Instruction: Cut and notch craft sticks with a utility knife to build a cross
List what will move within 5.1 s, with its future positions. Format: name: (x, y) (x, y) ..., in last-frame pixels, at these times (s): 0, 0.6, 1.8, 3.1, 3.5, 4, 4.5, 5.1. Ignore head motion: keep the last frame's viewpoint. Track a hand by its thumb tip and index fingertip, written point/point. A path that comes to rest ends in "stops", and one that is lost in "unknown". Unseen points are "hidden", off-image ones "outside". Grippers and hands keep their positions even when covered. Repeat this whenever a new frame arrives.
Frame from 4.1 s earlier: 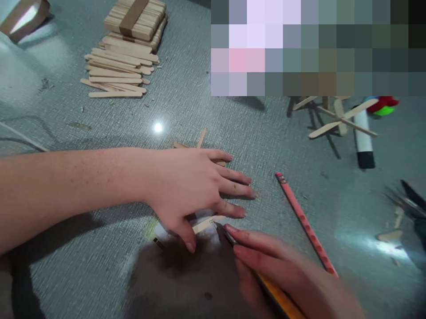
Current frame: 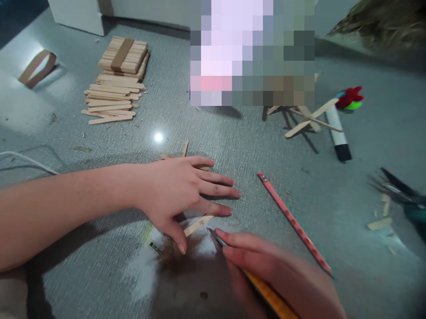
yellow and black utility knife: (265, 291) (290, 289) (322, 301) (283, 290) (270, 290) (258, 296) (258, 291) (258, 284)
wooden craft stick with pencil marks: (200, 223) (197, 216) (208, 214) (214, 223) (213, 223) (213, 222) (213, 220) (213, 217)
left hand: (190, 252)/(231, 214) (212, 207)/(220, 212) (197, 250)/(205, 227) (215, 289)/(210, 248) (211, 276)/(214, 246) (212, 268)/(210, 254) (209, 262)/(205, 254) (205, 248)/(201, 248)
right hand: (234, 262)/(226, 260) (253, 256)/(245, 254) (263, 253)/(258, 249) (239, 252)/(233, 251) (237, 261)/(225, 252) (232, 259)/(223, 243) unknown

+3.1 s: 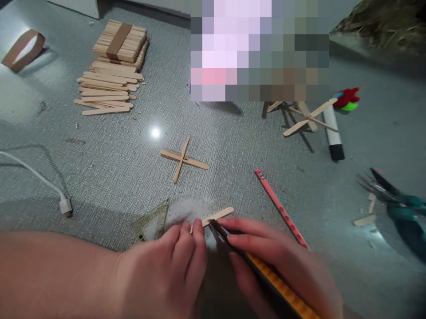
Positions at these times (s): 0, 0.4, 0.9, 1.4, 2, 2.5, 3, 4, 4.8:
yellow and black utility knife: (276, 284) (263, 283) (251, 289) (252, 285) (253, 278) (253, 284) (257, 283) (265, 276) (262, 274)
wooden craft stick with pencil marks: (210, 219) (209, 219) (209, 218) (209, 216) (210, 213) (210, 213) (211, 212) stops
left hand: (210, 284)/(206, 243) (207, 271)/(209, 241) (208, 264)/(205, 249) (205, 258)/(201, 249) (201, 244)/(197, 243) (203, 245)/(198, 244) (201, 246)/(197, 244) (200, 247)/(193, 241) (194, 248)/(201, 233)
right hand: (235, 247)/(229, 247) (231, 256)/(220, 247) (227, 254)/(218, 239) unknown

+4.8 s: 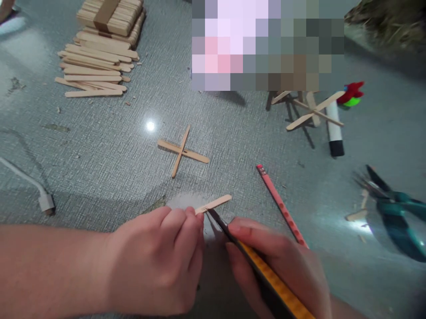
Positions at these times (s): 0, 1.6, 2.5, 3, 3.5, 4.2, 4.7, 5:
yellow and black utility knife: (268, 276) (291, 288) (271, 289) (261, 288) (294, 296) (360, 312) outside outside
wooden craft stick with pencil marks: (206, 207) (206, 203) (207, 204) (206, 203) (207, 202) (206, 239) (213, 237) (213, 233)
left hand: (192, 247)/(199, 231) (200, 232)/(193, 225) (196, 234)/(192, 227) (194, 237)/(189, 232) (197, 235)/(190, 232) (172, 266)/(188, 276) (212, 292)/(202, 271) (210, 291)/(206, 269)
right hand: (235, 243)/(228, 243) (234, 240)/(228, 245) (227, 243)/(218, 240) (221, 242)/(214, 244) unknown

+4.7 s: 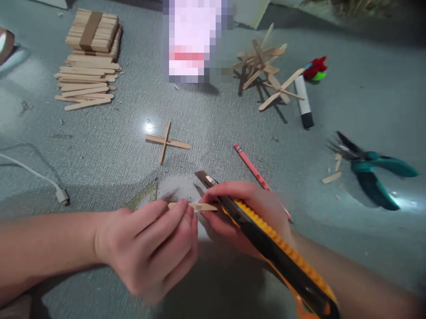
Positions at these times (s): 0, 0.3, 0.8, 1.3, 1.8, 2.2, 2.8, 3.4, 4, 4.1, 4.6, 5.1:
yellow and black utility knife: (270, 244) (261, 252) (255, 261) (248, 260) (249, 257) (266, 251) (288, 243) (262, 226) (257, 218) (257, 219) (251, 220) (251, 224)
wooden craft stick with pencil marks: (198, 207) (200, 206) (197, 208) (197, 210) (197, 210) (197, 201) (192, 205) (174, 228) stops
left hand: (195, 242)/(188, 232) (194, 242)/(192, 230) (192, 237)/(192, 227) (197, 248)/(193, 234) (195, 249)/(190, 232) (190, 206)/(185, 200) (185, 213)/(184, 194) (163, 193)/(164, 176) (170, 206)/(175, 190) (172, 203)/(176, 187) (96, 146)/(88, 127) (138, 181)/(141, 160)
right hand: (205, 206)/(209, 196) (208, 208)/(207, 198) (207, 217)/(201, 210) (208, 221)/(200, 219) (207, 214)/(205, 209) unknown

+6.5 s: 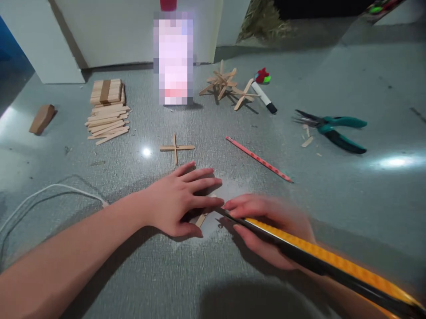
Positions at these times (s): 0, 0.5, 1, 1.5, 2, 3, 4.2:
yellow and black utility knife: (310, 255) (275, 244) (269, 244) (264, 246) (261, 245) (255, 245) (249, 252)
right hand: (235, 223)/(232, 222) (221, 224)/(216, 227) stops

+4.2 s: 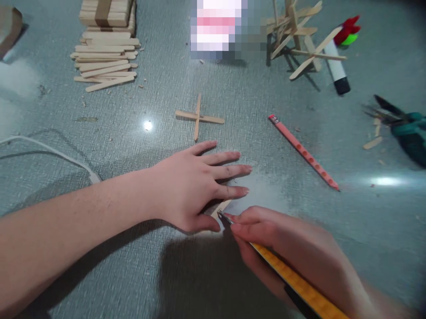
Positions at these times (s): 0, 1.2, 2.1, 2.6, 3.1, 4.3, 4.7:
yellow and black utility knife: (286, 276) (297, 273) (300, 273) (296, 275) hidden (291, 279) (308, 268)
right hand: (236, 231)/(239, 250) (242, 230)/(239, 236) (245, 232)/(242, 239) (242, 233)/(237, 240) unknown

